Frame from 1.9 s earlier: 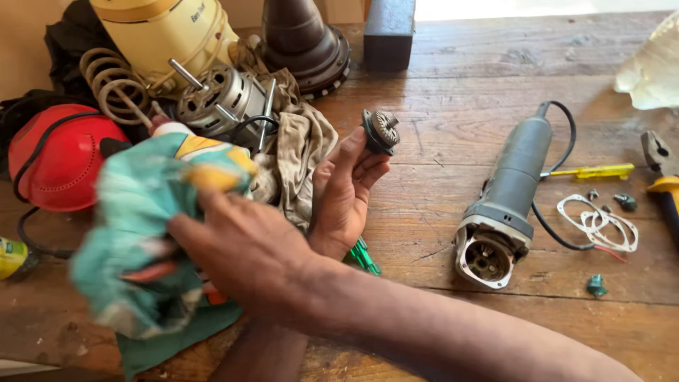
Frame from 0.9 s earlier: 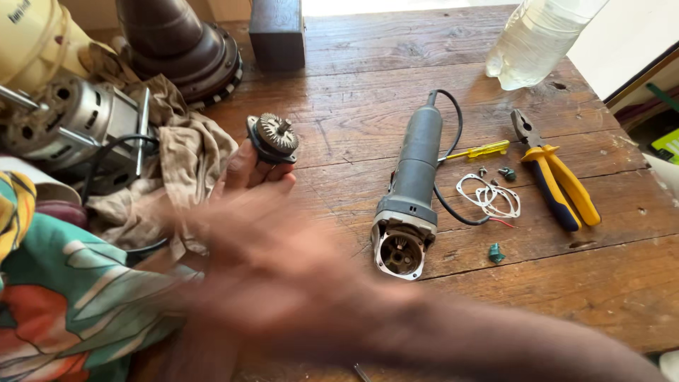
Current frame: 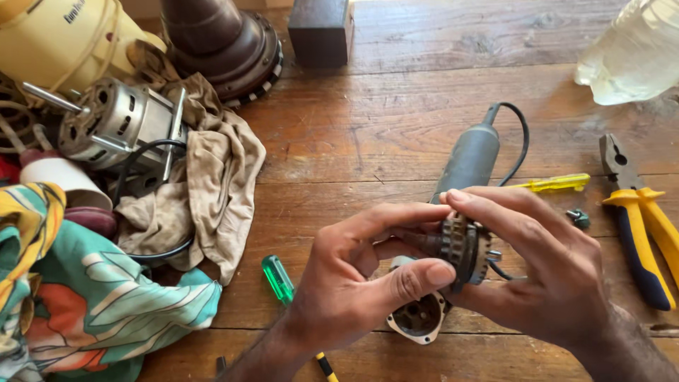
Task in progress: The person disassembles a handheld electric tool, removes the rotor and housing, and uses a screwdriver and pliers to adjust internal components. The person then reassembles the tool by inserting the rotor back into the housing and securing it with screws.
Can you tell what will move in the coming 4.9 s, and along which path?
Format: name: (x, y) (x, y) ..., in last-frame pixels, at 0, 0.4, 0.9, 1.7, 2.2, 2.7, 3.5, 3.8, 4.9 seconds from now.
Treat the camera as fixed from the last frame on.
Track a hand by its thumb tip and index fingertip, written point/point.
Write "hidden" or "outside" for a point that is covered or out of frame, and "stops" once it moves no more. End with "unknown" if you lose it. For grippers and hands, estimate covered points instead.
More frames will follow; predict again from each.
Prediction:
bevel gear and spindle assembly: (464, 250) (452, 258) (445, 264) (445, 275) (445, 274) (441, 267) (445, 263) (437, 269) (445, 278)
left hand: (442, 275)/(447, 210) (414, 269)/(410, 231) (402, 261)/(395, 243) (402, 282)/(404, 261) (406, 279)/(410, 251) (394, 248)/(398, 260) (397, 263)/(404, 242) (390, 249)/(392, 263) (405, 282)/(399, 253)
right hand: (433, 279)/(461, 196) (427, 293)/(446, 211) (422, 297)/(440, 216) (423, 303)/(439, 222) (423, 302)/(443, 219) (418, 296)/(444, 214) (427, 302)/(450, 214) (422, 307)/(442, 221) (419, 305)/(448, 221)

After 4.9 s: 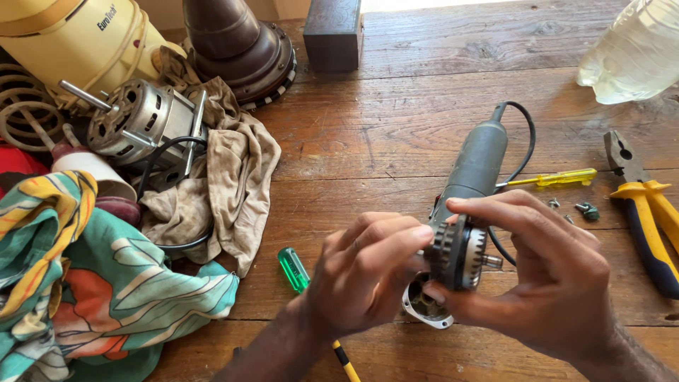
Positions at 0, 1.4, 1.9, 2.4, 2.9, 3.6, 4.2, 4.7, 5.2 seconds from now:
bevel gear and spindle assembly: (459, 254) (451, 237) (461, 230) (466, 228) (460, 231) (455, 233) (451, 243) (463, 238) (456, 244)
left hand: (421, 257)/(415, 230) (409, 226)/(414, 233) (415, 237)/(413, 222) (427, 249)/(420, 226) (421, 246)/(415, 223) (416, 242)/(408, 228) (413, 241)/(409, 242) (418, 244)/(409, 237) (415, 247)/(432, 204)
right hand: (434, 283)/(462, 199) (437, 273)/(458, 195) (444, 267)/(460, 191) (449, 266)/(462, 185) (447, 267)/(460, 189) (440, 271)/(455, 190) (440, 288)/(455, 203) (449, 280)/(457, 199) (433, 272)/(473, 200)

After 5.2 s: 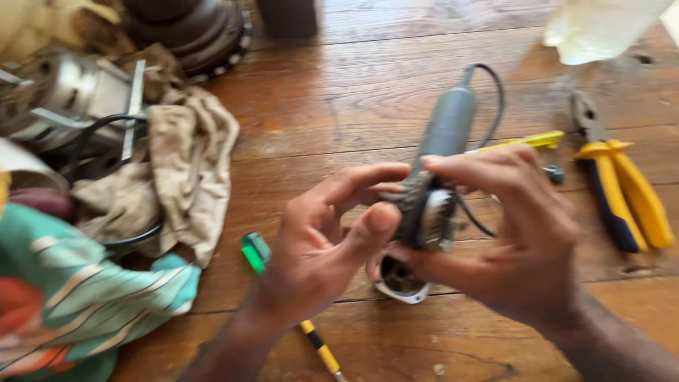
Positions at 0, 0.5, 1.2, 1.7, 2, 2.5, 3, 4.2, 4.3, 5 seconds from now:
bevel gear and spindle assembly: (426, 212) (361, 162) (348, 153) (349, 156) (350, 157) (354, 157) (355, 158) (341, 179) (341, 178) (406, 189)
thin metal gasket ring: hidden hidden (536, 212) (547, 211) (549, 208) (544, 161) (532, 161) (536, 148) (534, 143) (521, 136)
thin metal gasket ring: hidden hidden (509, 192) (523, 198) (529, 202) (538, 160) (528, 159) (532, 145) (530, 140) (519, 128)
left hand: (382, 219)/(401, 172) (321, 156)/(367, 151) (301, 151)/(352, 151) (302, 150)/(353, 149) (304, 151)/(354, 149) (307, 152)/(355, 151) (311, 152)/(359, 152) (363, 196)/(327, 135) (365, 196)/(332, 136) (423, 226)/(380, 155)
right hand: (405, 243)/(442, 164) (504, 191)/(513, 133) (552, 248)/(531, 208) (556, 238)/(549, 215) (556, 240)/(556, 223) (585, 161)/(585, 151) (552, 165)/(552, 154) (582, 137)/(572, 124) (578, 136)/(572, 123) (569, 137)/(562, 127)

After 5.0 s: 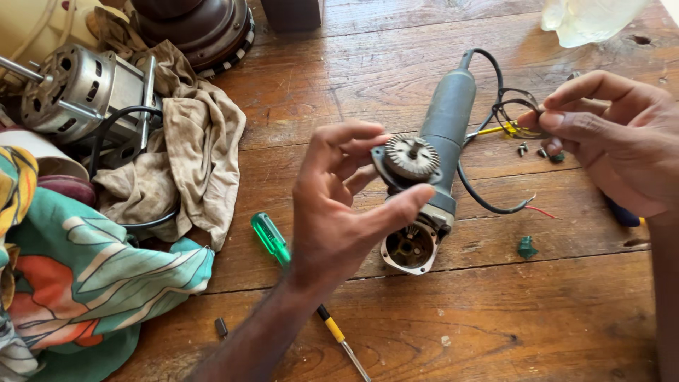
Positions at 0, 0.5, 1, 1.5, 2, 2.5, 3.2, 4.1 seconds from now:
bevel gear and spindle assembly: (408, 162) (414, 130) (372, 119) (366, 115) (373, 121) (372, 123) (374, 121) (396, 159)
thin metal gasket ring: (518, 117) (496, 137) (402, 73) (360, 109) (372, 112) (367, 116) (374, 120) (395, 160)
thin metal gasket ring: (516, 109) (500, 133) (452, 16) (390, 95) (408, 96) (397, 93) hidden (509, 112)
left hand: (425, 196)/(383, 131) (423, 169)/(382, 113) (347, 127)/(354, 104) (343, 126)/(352, 95) (357, 132)/(355, 99) (365, 136)/(362, 98) (355, 134)/(363, 98) (344, 127)/(400, 112)
right hand: (564, 116)/(557, 106) (541, 119)/(557, 93) (425, 65)/(444, 49) (380, 144)/(382, 119) (395, 123)/(407, 113) (386, 143)/(389, 123) (499, 97)/(515, 75) (403, 219)/(409, 91)

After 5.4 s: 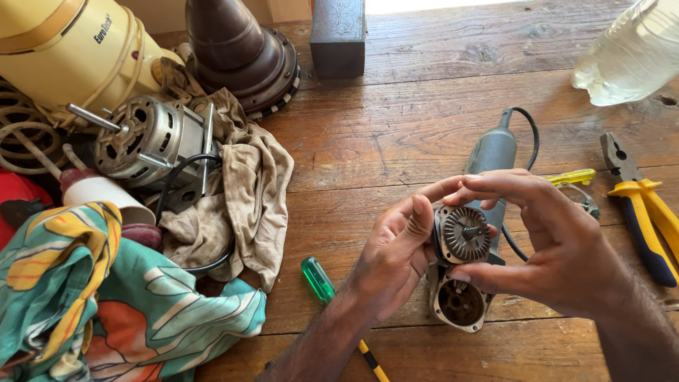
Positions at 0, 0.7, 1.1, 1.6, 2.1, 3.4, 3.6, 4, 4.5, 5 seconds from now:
bevel gear and spindle assembly: (464, 233) (465, 238) (465, 239) (465, 240) (464, 240) (456, 234) (458, 237) (477, 210) stops
thin metal gasket ring: (463, 235) (464, 239) (464, 240) (464, 241) (463, 241) (455, 235) (457, 238) (476, 210) stops
left hand: (416, 201)/(461, 185) (416, 201)/(463, 182) (419, 203)/(465, 182) (417, 203)/(464, 183) (414, 203)/(463, 183) (406, 195)/(451, 172) (409, 199)/(452, 177) (446, 222)/(452, 183) (439, 223)/(456, 184) (430, 210)/(456, 185)
right hand: (468, 281)/(474, 185) (476, 287)/(477, 187) (471, 286)/(472, 191) (469, 290)/(470, 193) (469, 289)/(471, 191) (455, 283)/(451, 196) (455, 278)/(457, 199) (464, 243)/(491, 171) stops

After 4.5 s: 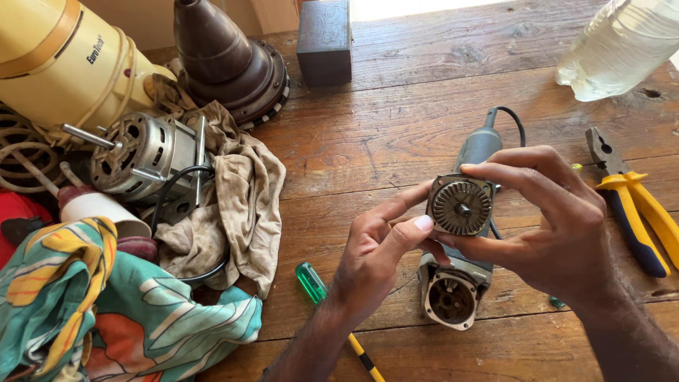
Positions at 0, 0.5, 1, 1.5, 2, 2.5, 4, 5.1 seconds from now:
bevel gear and spindle assembly: (460, 208) (460, 208) (458, 208) (460, 208) (458, 209) (442, 201) (447, 202) (451, 204)
thin metal gasket ring: (460, 208) (459, 208) (457, 208) (459, 208) (457, 209) (442, 201) (446, 202) (450, 203)
thin metal gasket ring: (558, 194) (558, 194) (558, 194) (558, 194) (558, 194) (558, 194) (556, 202) (502, 148)
left hand: (425, 223)/(441, 184) (417, 210)/(442, 185) (418, 211)/(439, 186) (420, 211)/(441, 187) (418, 212)/(439, 187) (407, 204)/(435, 186) (415, 206)/(441, 189) (422, 208)/(442, 186)
right hand: (450, 237)/(474, 169) (456, 239)/(477, 169) (465, 239)/(496, 173) (465, 237)/(494, 174) (464, 239)/(497, 173) (509, 219)/(537, 150) (560, 198)/(569, 188) (531, 154)/(531, 142)

